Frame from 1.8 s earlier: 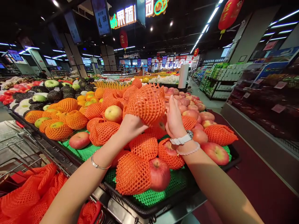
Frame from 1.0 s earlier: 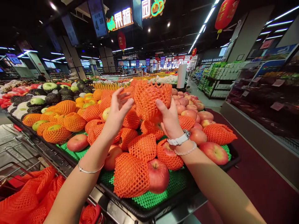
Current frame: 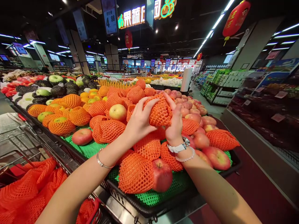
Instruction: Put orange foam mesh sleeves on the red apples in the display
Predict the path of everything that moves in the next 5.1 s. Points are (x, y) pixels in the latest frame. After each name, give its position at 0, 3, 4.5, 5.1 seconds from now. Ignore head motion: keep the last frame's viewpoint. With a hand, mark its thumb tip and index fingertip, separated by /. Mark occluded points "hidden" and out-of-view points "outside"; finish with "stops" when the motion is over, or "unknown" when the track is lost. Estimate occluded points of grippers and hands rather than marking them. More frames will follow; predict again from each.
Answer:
red apple in orange mesh sleeve: (159, 111) (158, 125) (154, 107) (152, 111)
left hand: (158, 124)/(160, 102) (166, 127)/(170, 114) (115, 87)/(119, 88) (86, 99)/(100, 98)
right hand: (177, 103)/(163, 94) (160, 114)/(154, 107) (154, 114)/(153, 100) (151, 115)/(147, 108)

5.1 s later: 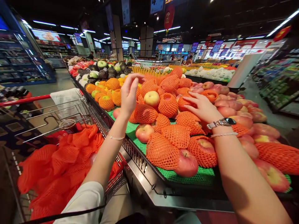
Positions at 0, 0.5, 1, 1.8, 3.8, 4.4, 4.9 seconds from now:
orange foam mesh sleeve: hidden (106, 171) (112, 139) (181, 85) (163, 85) (170, 90) (175, 93)
left hand: (136, 79)/(143, 80) (111, 167)/(105, 168) (114, 133)/(114, 130) (165, 79)/(162, 74) (162, 85)/(163, 86) unknown
right hand: (184, 105)/(181, 98) (185, 102)/(187, 94) (192, 94)/(188, 90) (199, 90)/(202, 86) unknown

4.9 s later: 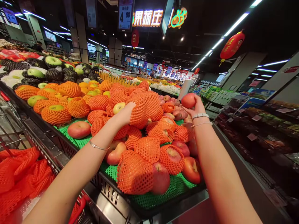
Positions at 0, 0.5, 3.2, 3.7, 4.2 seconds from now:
orange foam mesh sleeve: (145, 107) (148, 110) hidden (153, 112) (164, 111)
red apple: (189, 101) (173, 105) hidden (156, 110) (166, 110)
right hand: (193, 96)/(192, 99) (184, 102)/(171, 99) unknown

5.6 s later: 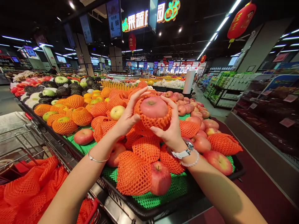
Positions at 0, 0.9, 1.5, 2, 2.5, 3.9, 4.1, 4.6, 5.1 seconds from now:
orange foam mesh sleeve: (153, 116) (155, 121) (158, 124) (152, 114) (151, 110) (152, 106) (151, 106) (158, 115) (148, 110)
red apple: (154, 110) (155, 119) (157, 125) (152, 114) (151, 111) (154, 103) (152, 103) (158, 115) (148, 110)
left hand: (142, 120)/(148, 91) (154, 109)/(158, 110) (151, 106)/(162, 112) (136, 98)/(146, 102) (138, 100)/(135, 107) (160, 124)/(141, 91) (160, 119)/(146, 95) (165, 123)/(153, 103) (146, 103)/(147, 102)
right hand: (149, 125)/(161, 98) (169, 100)/(170, 104) (170, 99)/(166, 102) (149, 115)/(149, 106) (157, 110)/(155, 105) (182, 103)/(160, 96) (181, 102)/(175, 87) (182, 100)/(163, 93) (160, 109)/(157, 95)

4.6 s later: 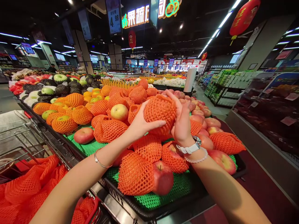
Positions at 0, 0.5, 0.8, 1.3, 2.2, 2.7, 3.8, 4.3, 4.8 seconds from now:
orange foam mesh sleeve: (160, 114) (150, 108) (149, 101) (160, 112) (181, 112) stops
red apple: (160, 114) (150, 108) (150, 98) (160, 111) (181, 112) stops
orange foam mesh sleeve: hidden hidden hidden hidden hidden hidden (74, 211) (80, 119) (159, 103)
left hand: (167, 122)/(155, 101) (147, 101)/(149, 100) (160, 117)/(140, 86) (157, 122)/(164, 103) (144, 105)/(135, 81) (108, 102)/(112, 96) (69, 208)/(73, 210) (74, 100)/(85, 90) (148, 96)/(156, 94)
right hand: (186, 97)/(165, 90) (162, 107)/(159, 92) (156, 110)/(158, 92) (153, 128)/(164, 89) (176, 115)/(186, 105) (177, 111)/(184, 106) (164, 118)/(163, 119) (162, 112)/(159, 111) (173, 104)/(168, 104)

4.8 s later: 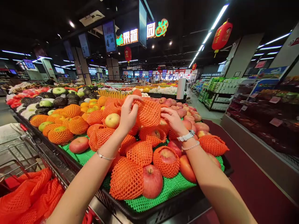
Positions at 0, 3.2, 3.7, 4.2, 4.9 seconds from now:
orange foam mesh sleeve: (148, 112) (140, 106) (143, 109) (145, 110) (148, 112)
red apple: hidden hidden hidden (200, 127) (192, 103)
left hand: (137, 106)/(144, 105) (150, 115)/(141, 116) (152, 118)/(146, 116) unknown
right hand: (160, 112)/(156, 112) (228, 97)/(219, 98) unknown

